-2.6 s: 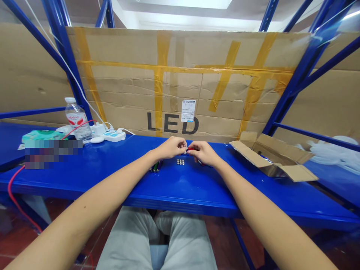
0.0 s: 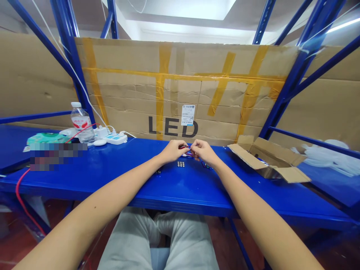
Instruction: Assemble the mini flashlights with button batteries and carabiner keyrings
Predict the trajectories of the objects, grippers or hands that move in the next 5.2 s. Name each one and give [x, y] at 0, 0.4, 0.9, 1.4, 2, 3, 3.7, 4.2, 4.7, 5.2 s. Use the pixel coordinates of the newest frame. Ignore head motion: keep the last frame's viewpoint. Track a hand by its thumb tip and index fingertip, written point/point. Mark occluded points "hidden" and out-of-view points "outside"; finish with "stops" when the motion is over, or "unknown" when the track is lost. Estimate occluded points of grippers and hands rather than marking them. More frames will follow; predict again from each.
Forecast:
left hand: [189, 149]/[188, 151] [187, 150]/[189, 142] [187, 149]/[186, 145] [182, 143]/[182, 143] [185, 148]/[186, 145] [171, 127]/[184, 135] stops
right hand: [190, 148]/[194, 147] [191, 149]/[192, 151] [191, 149]/[189, 151] [197, 145]/[199, 146] [189, 151]/[191, 154] [191, 151]/[193, 151] [189, 152]/[189, 152] stops

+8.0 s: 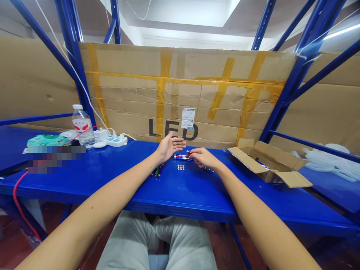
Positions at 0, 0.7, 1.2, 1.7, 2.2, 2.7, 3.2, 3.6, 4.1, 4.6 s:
red mini flashlight: [191, 152] [190, 153] [191, 152] [188, 153] [189, 152] [183, 150] [181, 154] stops
left hand: [171, 131]/[184, 139] [171, 130]/[184, 139] [172, 130]/[184, 139] [188, 153]/[189, 154] [185, 151]/[186, 152] [179, 147]/[179, 150] [177, 152]/[176, 154] [183, 159]/[183, 153] [180, 161]/[183, 156] [184, 151]/[183, 153]
right hand: [190, 156]/[189, 158] [189, 156]/[187, 159] [190, 155]/[191, 159] [187, 154]/[188, 159] [194, 153]/[191, 151] [190, 150]/[188, 152] [187, 153]/[186, 155] stops

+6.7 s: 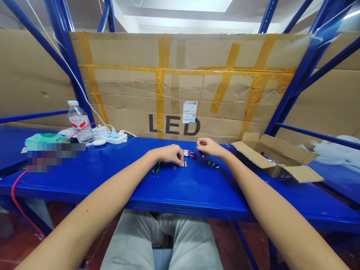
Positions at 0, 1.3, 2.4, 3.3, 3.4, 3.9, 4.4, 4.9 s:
blue mini flashlight: [200, 151] [194, 151] [192, 150] stops
silver button battery: [180, 161] [180, 161] [177, 159] [188, 147] hidden hidden hidden hidden
silver button battery: [179, 163] [179, 163] [179, 163] [179, 163] [179, 163] [179, 163] [179, 157] [189, 146]
left hand: [181, 165]/[181, 164] [177, 155]/[178, 156] [173, 159]/[180, 160] [186, 148]/[189, 149] [188, 148]/[192, 148] [178, 163]/[180, 163] [175, 163]/[177, 163] [188, 148]/[192, 149]
right hand: [198, 149]/[200, 147] [191, 158]/[189, 158] [191, 154]/[188, 153] [189, 155]/[188, 154] stops

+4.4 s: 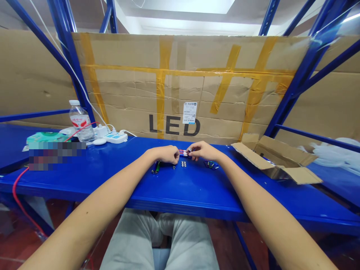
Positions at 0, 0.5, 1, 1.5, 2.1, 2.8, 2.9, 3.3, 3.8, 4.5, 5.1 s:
silver button battery: [178, 157] [188, 146] hidden hidden hidden hidden hidden hidden hidden hidden hidden
silver button battery: [174, 167] [174, 167] [175, 167] [184, 144] [186, 142] hidden hidden hidden hidden hidden hidden
left hand: [174, 163]/[176, 163] [187, 148]/[191, 149] [172, 168]/[175, 167] [184, 146]/[185, 146] [186, 142]/[186, 144] stops
right hand: [189, 155]/[187, 154] [188, 152]/[189, 153] [187, 152]/[186, 151] [187, 150]/[183, 151] [188, 146]/[188, 145] [187, 146]/[191, 145] [187, 145]/[189, 146] [189, 146]/[190, 144] [189, 142]/[187, 147] [189, 144]/[187, 147] [188, 146]/[189, 147]

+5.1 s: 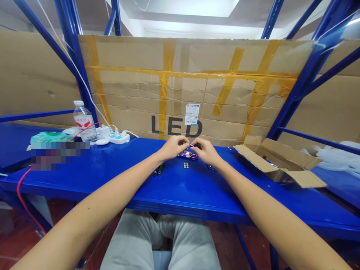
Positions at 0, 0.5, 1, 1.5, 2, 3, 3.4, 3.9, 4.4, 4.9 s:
blue mini flashlight: [192, 146] [192, 146] [191, 145] [192, 142] [185, 139] [178, 143] [180, 146] [188, 148] [184, 142] [184, 142]
blue flashlight end cap with clip: hidden hidden hidden hidden hidden [203, 165] [200, 164] [194, 151] [192, 144] [192, 142]
left hand: [189, 145]/[190, 147] [189, 147]/[190, 148] [189, 144]/[192, 145] [193, 156]/[194, 142] [192, 146]/[187, 135] [183, 136]/[185, 138] [189, 143]/[187, 144] [194, 150]/[193, 152] [190, 143]/[185, 147] [190, 145]/[188, 144]
right hand: [191, 148]/[192, 148] [192, 148]/[195, 153] [190, 146]/[191, 151] [187, 143]/[191, 147] [205, 161]/[209, 162] [202, 167]/[207, 164] [200, 166]/[203, 165] [194, 154]/[196, 154] [192, 143]/[195, 145] [193, 142]/[195, 144]

